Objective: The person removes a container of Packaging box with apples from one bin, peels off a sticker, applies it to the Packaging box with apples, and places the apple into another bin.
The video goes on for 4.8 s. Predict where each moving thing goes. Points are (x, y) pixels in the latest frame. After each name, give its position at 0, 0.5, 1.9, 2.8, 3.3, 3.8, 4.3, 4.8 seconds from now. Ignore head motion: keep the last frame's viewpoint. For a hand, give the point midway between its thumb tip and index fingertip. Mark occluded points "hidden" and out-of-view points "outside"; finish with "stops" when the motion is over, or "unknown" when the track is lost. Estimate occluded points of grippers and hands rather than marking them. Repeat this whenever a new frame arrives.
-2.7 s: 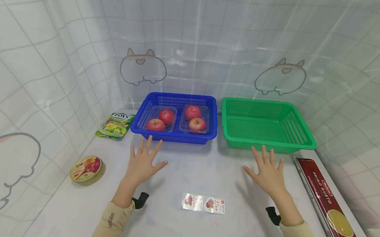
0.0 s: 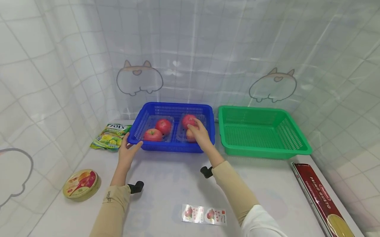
clear plastic box with two apples: (191, 128) (191, 127) (188, 127) (188, 124) (187, 120) stops
left hand: (128, 137) (128, 137) (128, 137) (127, 137) (128, 136) (162, 127) (169, 124) (167, 125)
right hand: (185, 121) (189, 121) (193, 126) (194, 124) (193, 120) (193, 121) (194, 122) (192, 124)

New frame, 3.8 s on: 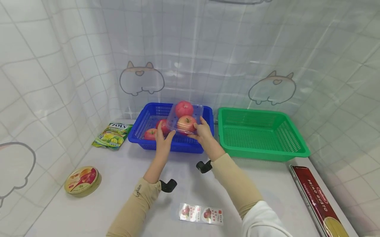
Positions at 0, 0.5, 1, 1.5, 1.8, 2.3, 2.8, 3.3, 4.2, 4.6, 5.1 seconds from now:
clear plastic box with two apples: (185, 118) (188, 117) (186, 118) (185, 119) (187, 121) (192, 126) (195, 132) (203, 141) (209, 165) (208, 170) (207, 170)
left hand: (162, 125) (169, 123) (167, 124) (162, 122) (162, 121) (165, 124) (167, 126) (175, 133) (182, 162) (182, 167) (182, 168)
right hand: (193, 120) (193, 122) (191, 123) (202, 119) (212, 112) (209, 112) (213, 124) (222, 139) (227, 166) (225, 172) (223, 172)

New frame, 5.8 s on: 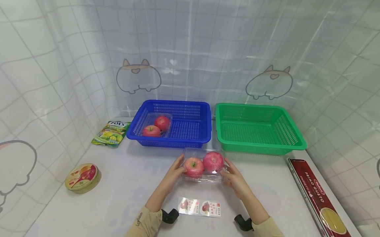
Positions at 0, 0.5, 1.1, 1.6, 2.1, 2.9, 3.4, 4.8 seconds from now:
left hand: (179, 164) (179, 164) (176, 162) (186, 187) (189, 206) (184, 210) (187, 210) (187, 196)
right hand: (218, 167) (218, 167) (219, 168) (206, 196) (199, 205) (190, 205) (191, 202) (183, 207)

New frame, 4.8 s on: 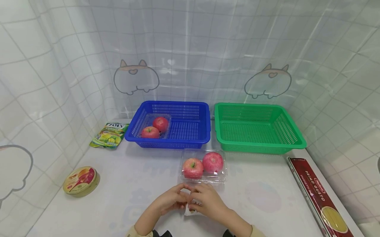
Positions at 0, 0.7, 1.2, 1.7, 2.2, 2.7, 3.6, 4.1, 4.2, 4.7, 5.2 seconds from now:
white and red fruit sticker: hidden hidden (194, 203) hidden hidden hidden (189, 195) (198, 182) (199, 177) (204, 163) (204, 161)
glossy sticker backing sheet: (194, 210) (195, 203) (200, 209) (196, 205) (195, 206) (195, 208) (197, 203) (201, 199) stops
left hand: (187, 197) (187, 194) (186, 192) (186, 191) (185, 194) (185, 196) (181, 196) (179, 197) (179, 198) (177, 200) (184, 194)
right hand: (184, 208) (184, 202) (185, 201) (183, 202) (184, 204) (183, 207) (186, 196) (197, 175) (199, 171) (204, 157) (203, 155)

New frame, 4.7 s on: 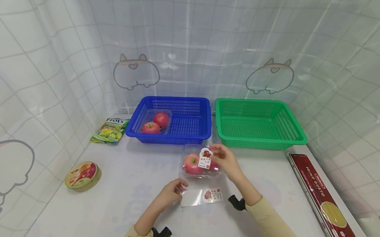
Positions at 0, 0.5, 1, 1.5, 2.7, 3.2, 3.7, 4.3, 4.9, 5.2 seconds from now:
clear plastic box with two apples: (203, 161) (203, 161) (203, 161) (203, 161) (204, 161) (204, 162) (209, 164) (216, 165) (221, 172) (223, 175)
white and red fruit sticker: (205, 159) (204, 157) (205, 158) (205, 158) (205, 157) (205, 159) (211, 160) (220, 158) (225, 163) (226, 166)
left hand: (178, 195) (185, 189) (196, 161) (198, 158) (182, 151) (181, 153) (182, 154) (186, 154) (196, 163) (200, 168)
right hand: (205, 153) (204, 151) (203, 152) (203, 155) (218, 153) (218, 154) (224, 152) (229, 145) (226, 145) (225, 147)

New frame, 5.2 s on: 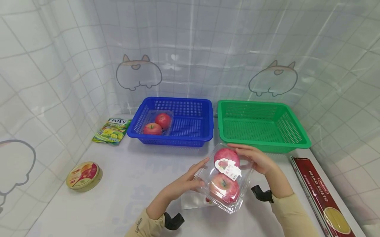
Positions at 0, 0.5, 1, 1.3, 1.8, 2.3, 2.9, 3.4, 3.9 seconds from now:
clear plastic box with two apples: (225, 178) (224, 176) (217, 162) (213, 151) (211, 141) (222, 133) (241, 124) (258, 116) (267, 116)
white and red fruit sticker: (228, 169) (227, 167) (217, 153) (211, 142) (211, 134) (223, 126) (244, 117) (261, 109) (270, 109)
left hand: (202, 171) (202, 171) (194, 160) (189, 153) (191, 147) (204, 137) (218, 131) (220, 139) (220, 140)
right hand: (227, 150) (224, 148) (234, 133) (231, 137) (224, 146) (236, 138) (257, 128) (274, 121) (282, 119)

